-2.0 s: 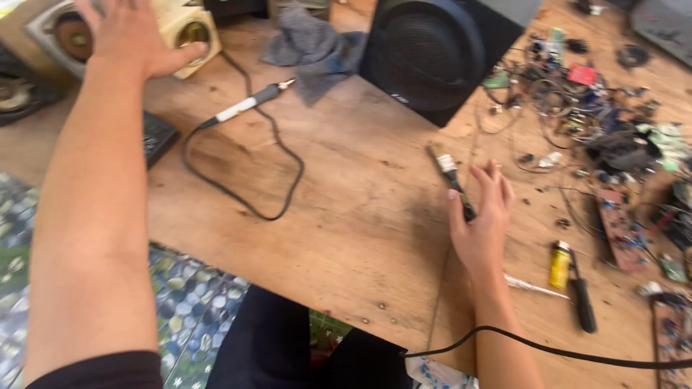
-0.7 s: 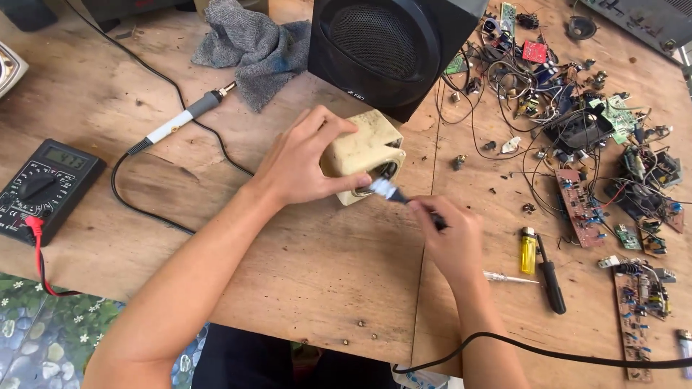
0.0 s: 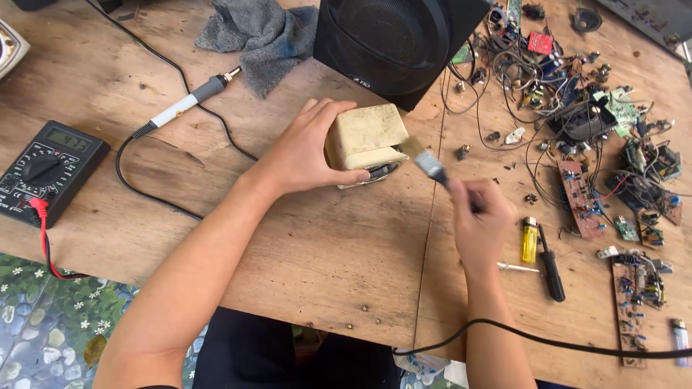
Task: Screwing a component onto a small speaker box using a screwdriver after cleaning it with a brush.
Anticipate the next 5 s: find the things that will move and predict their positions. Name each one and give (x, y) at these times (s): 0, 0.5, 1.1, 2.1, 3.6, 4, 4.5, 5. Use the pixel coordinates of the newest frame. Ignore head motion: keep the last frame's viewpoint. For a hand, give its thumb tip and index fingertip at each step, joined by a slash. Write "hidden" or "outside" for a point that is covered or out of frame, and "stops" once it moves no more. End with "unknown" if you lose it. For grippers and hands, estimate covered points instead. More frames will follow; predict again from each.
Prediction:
small cream speaker box: (368, 143) (368, 142) (364, 145) (357, 137) (376, 193) stops
black-handled paintbrush: (439, 175) (434, 174) (439, 174) (399, 198) (426, 171) (422, 171) (433, 182) (435, 183)
left hand: (365, 180)/(354, 104) (362, 178)/(358, 104) (335, 159)/(355, 100) (368, 182)/(370, 109) (380, 194)/(400, 155) (388, 217)/(407, 166) (388, 227)/(405, 170) (382, 218)/(402, 166)
right hand: (452, 179)/(456, 190) (448, 177)/(453, 187) (452, 181)/(454, 192) (412, 207)/(406, 197) (399, 205)/(406, 182) (396, 218)/(403, 177) (389, 221)/(420, 205) (431, 203)/(419, 186)

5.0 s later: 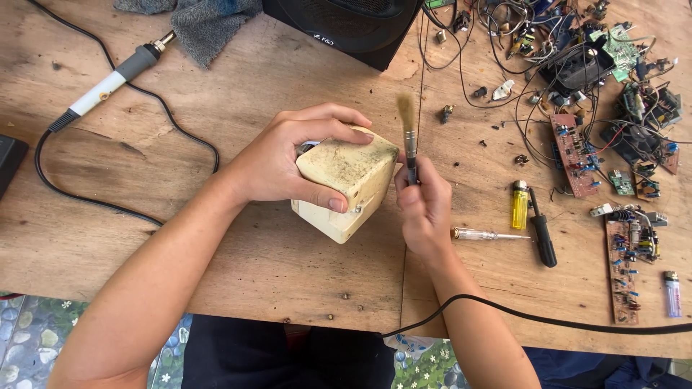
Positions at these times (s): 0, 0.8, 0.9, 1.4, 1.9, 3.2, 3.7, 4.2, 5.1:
black-handled paintbrush: (411, 158) (403, 151) (403, 151) (395, 142) (393, 142) (384, 131) (389, 161) stops
clear-handled tester screwdriver: (488, 236) (488, 236) (488, 236) (488, 236) (488, 236) (488, 236) (488, 236) (475, 234) (474, 165)
left hand: (348, 208)/(369, 143) (345, 200)/(369, 138) (346, 200)/(369, 138) (345, 204)/(372, 139) (348, 206)/(373, 141) (346, 201)/(373, 138) (341, 195)/(367, 135) (339, 206)/(362, 131) (329, 196)/(355, 126)
right hand: (407, 183)/(394, 162) (401, 165)/(407, 149) (392, 166)/(402, 150) (389, 176)/(384, 147) (390, 181)/(383, 151) (385, 182)/(379, 155) (406, 180)/(389, 156) (470, 243)/(464, 220) (504, 170)/(511, 162)

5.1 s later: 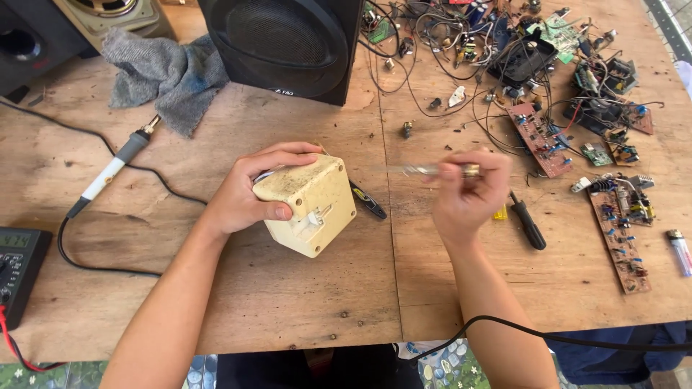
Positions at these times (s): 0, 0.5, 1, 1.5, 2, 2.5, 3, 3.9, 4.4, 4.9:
small cream speaker box: (307, 202) (300, 207) (298, 210) (295, 210) (301, 212) (303, 215) (306, 218) (301, 218) (303, 215) (294, 191)
clear-handled tester screwdriver: (428, 170) (407, 173) (411, 197) (406, 197) (410, 204) (387, 206) (368, 204) (385, 232) (353, 236) (350, 218)
left hand: (296, 223)/(314, 159) (281, 216)/(310, 159) (273, 228)/(312, 165) (255, 234)/(307, 170) (258, 231)/(312, 171) (264, 238)/(314, 174) (284, 250)/(321, 177) (280, 240)/(315, 172) (277, 233)/(315, 167) (305, 231)/(303, 154)
right hand: (446, 169)/(458, 160) (436, 189)/(459, 182) (456, 201)/(461, 194) (443, 206)/(450, 200) (438, 212)/(436, 210) (393, 222)/(399, 213) (369, 215)/(379, 207) (405, 251)/(417, 228) (368, 261)/(377, 242) (357, 225)/(368, 214)

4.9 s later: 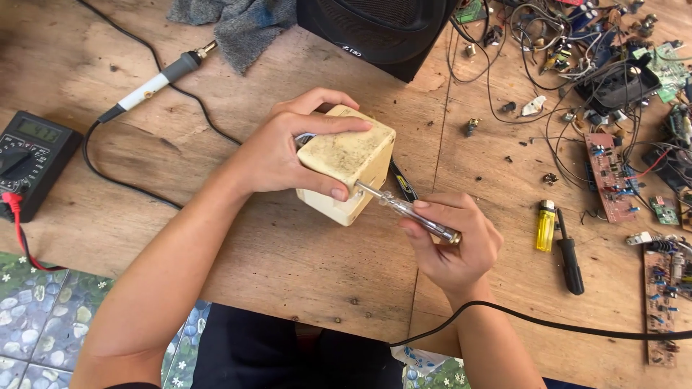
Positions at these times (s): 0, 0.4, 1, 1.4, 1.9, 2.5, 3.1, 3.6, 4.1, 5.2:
small cream speaker box: (346, 162) (337, 138) (339, 137) (340, 137) (339, 137) (338, 190) (338, 197) (337, 198) (338, 195) (333, 137)
clear-handled tester screwdriver: (407, 211) (402, 184) (400, 192) (401, 190) (398, 191) (483, 148) (462, 154) (458, 149) (467, 165) (401, 184)
left hand: (346, 209)/(365, 124) (349, 187)/(356, 112) (351, 189)/(359, 119) (353, 191)/(360, 119) (351, 190)/(361, 120) (303, 210)/(361, 145) (303, 216)/(364, 157) (296, 213)/(365, 158) (307, 207)/(364, 152) (351, 192)/(352, 112)
right hand: (405, 218)/(419, 210) (395, 190)/(412, 182) (391, 200)/(400, 188) (392, 194)/(402, 185) (391, 194)/(400, 186) (493, 166)/(500, 161) (465, 172)/(483, 166) (463, 173)/(480, 166) (482, 193)/(493, 182) (410, 183)/(418, 176)

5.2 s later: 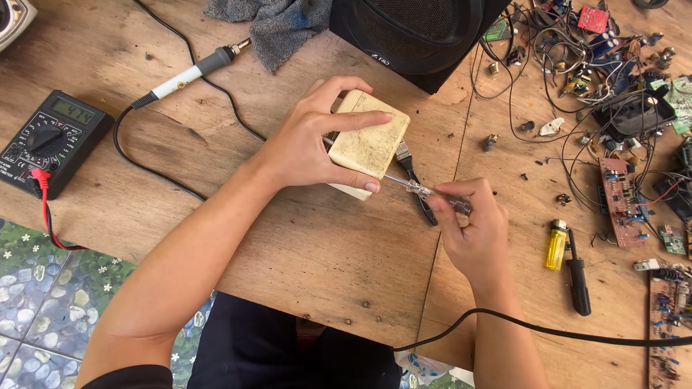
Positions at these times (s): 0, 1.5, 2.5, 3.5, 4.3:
clear-handled tester screwdriver: (426, 192) (415, 192) (414, 195) (436, 186) (444, 191)
left hand: (379, 196)/(388, 119) (376, 188)/(392, 123) (377, 191)/(392, 124) (375, 189)/(364, 77) (376, 192)/(366, 87)
right hand: (435, 192)/(443, 186) (409, 198)/(424, 194) (413, 198)/(414, 198) (430, 194)/(439, 181) (438, 199)/(445, 186)

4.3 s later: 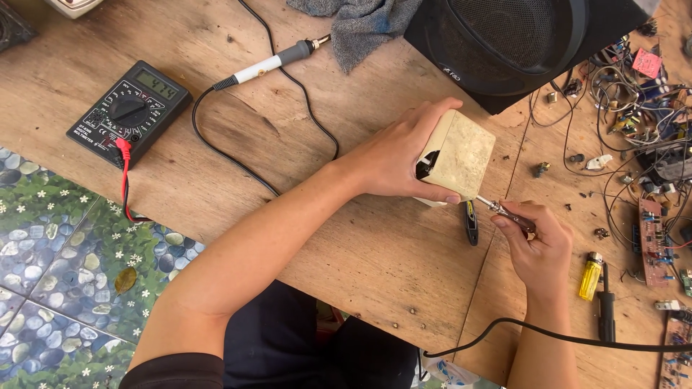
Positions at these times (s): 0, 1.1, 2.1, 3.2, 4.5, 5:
left hand: (454, 207)/(460, 104) (457, 214)/(465, 112) (462, 214)/(470, 115) (461, 216)/(472, 116) (457, 204)/(466, 100) (453, 209)/(470, 104)
right hand: (496, 219)/(505, 208) (493, 225)/(501, 219) (494, 212)/(490, 216) (490, 213)/(484, 220) (494, 196)/(516, 196) (484, 212)/(490, 210)

